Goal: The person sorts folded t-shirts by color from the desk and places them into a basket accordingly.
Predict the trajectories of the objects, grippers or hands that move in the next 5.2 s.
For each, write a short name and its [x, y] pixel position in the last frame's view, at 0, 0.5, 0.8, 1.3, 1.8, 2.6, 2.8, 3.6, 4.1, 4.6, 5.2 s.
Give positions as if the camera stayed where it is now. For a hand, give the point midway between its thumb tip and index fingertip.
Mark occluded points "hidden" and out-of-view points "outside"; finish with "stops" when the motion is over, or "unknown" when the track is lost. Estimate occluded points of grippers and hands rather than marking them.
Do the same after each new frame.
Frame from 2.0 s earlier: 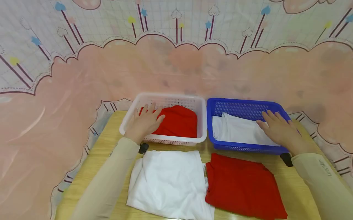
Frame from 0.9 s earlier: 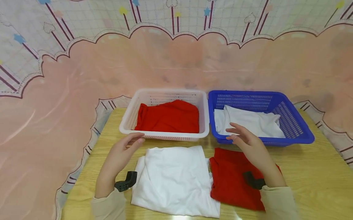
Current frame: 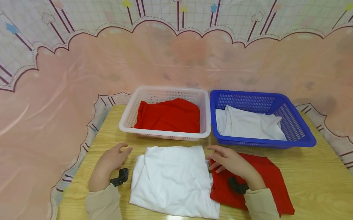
folded white t-shirt: [173, 180] [173, 180] [173, 180] [175, 179] [173, 178] [168, 173] [166, 169] [164, 168] [177, 167] [189, 164] [198, 153]
left hand: [128, 147] [139, 151] [146, 152] [150, 151] [147, 151] [140, 147] [135, 146] [137, 146] [150, 145] [158, 140] [158, 130]
right hand: [205, 151] [202, 155] [197, 158] [190, 159] [188, 156] [181, 161] [184, 154] [176, 163] [187, 152] [202, 146] [219, 140]

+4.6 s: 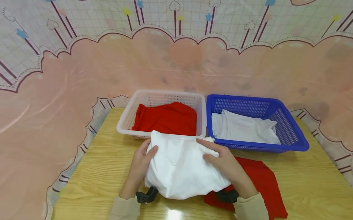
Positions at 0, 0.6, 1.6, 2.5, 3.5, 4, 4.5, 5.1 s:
folded white t-shirt: [183, 166] [192, 154] [208, 137] [219, 127] [225, 131] [227, 133] [234, 131] [241, 129]
left hand: [154, 142] [153, 132] [181, 129] [195, 119] [198, 128] [197, 129] [208, 128] [214, 128]
right hand: [196, 147] [213, 142] [231, 125] [244, 122] [250, 122] [250, 130] [257, 127] [267, 126]

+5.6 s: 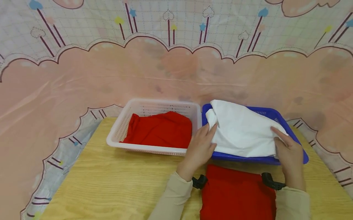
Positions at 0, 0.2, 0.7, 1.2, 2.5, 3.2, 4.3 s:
folded white t-shirt: [245, 130] [248, 129] [246, 133] [244, 135] [241, 136] stops
left hand: [213, 134] [214, 135] [218, 140] [218, 141] [219, 141] [214, 143] [211, 150]
right hand: [272, 132] [274, 131] [274, 131] [270, 132] [259, 133] [271, 132] [267, 139]

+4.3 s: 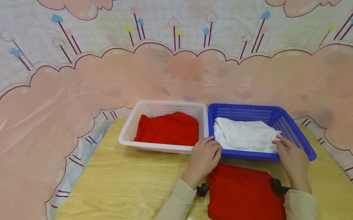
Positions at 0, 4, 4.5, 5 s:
folded red t-shirt: [247, 197] [231, 189] [230, 188] [230, 191]
left hand: [216, 148] [206, 175] [204, 173] [204, 177]
right hand: [273, 138] [257, 176] [247, 180] [247, 183]

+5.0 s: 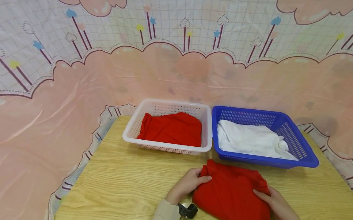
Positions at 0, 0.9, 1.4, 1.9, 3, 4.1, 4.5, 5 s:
folded red t-shirt: [232, 193] [236, 189] [235, 182] [223, 172] [203, 152] [192, 131] [190, 124] [184, 122]
left hand: [208, 177] [208, 172] [205, 164] [194, 152] [174, 132] [163, 134] [162, 126] [157, 122]

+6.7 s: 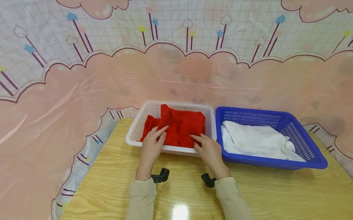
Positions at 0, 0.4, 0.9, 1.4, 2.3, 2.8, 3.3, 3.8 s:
left hand: [163, 129] [159, 128] [158, 131] [157, 134] stops

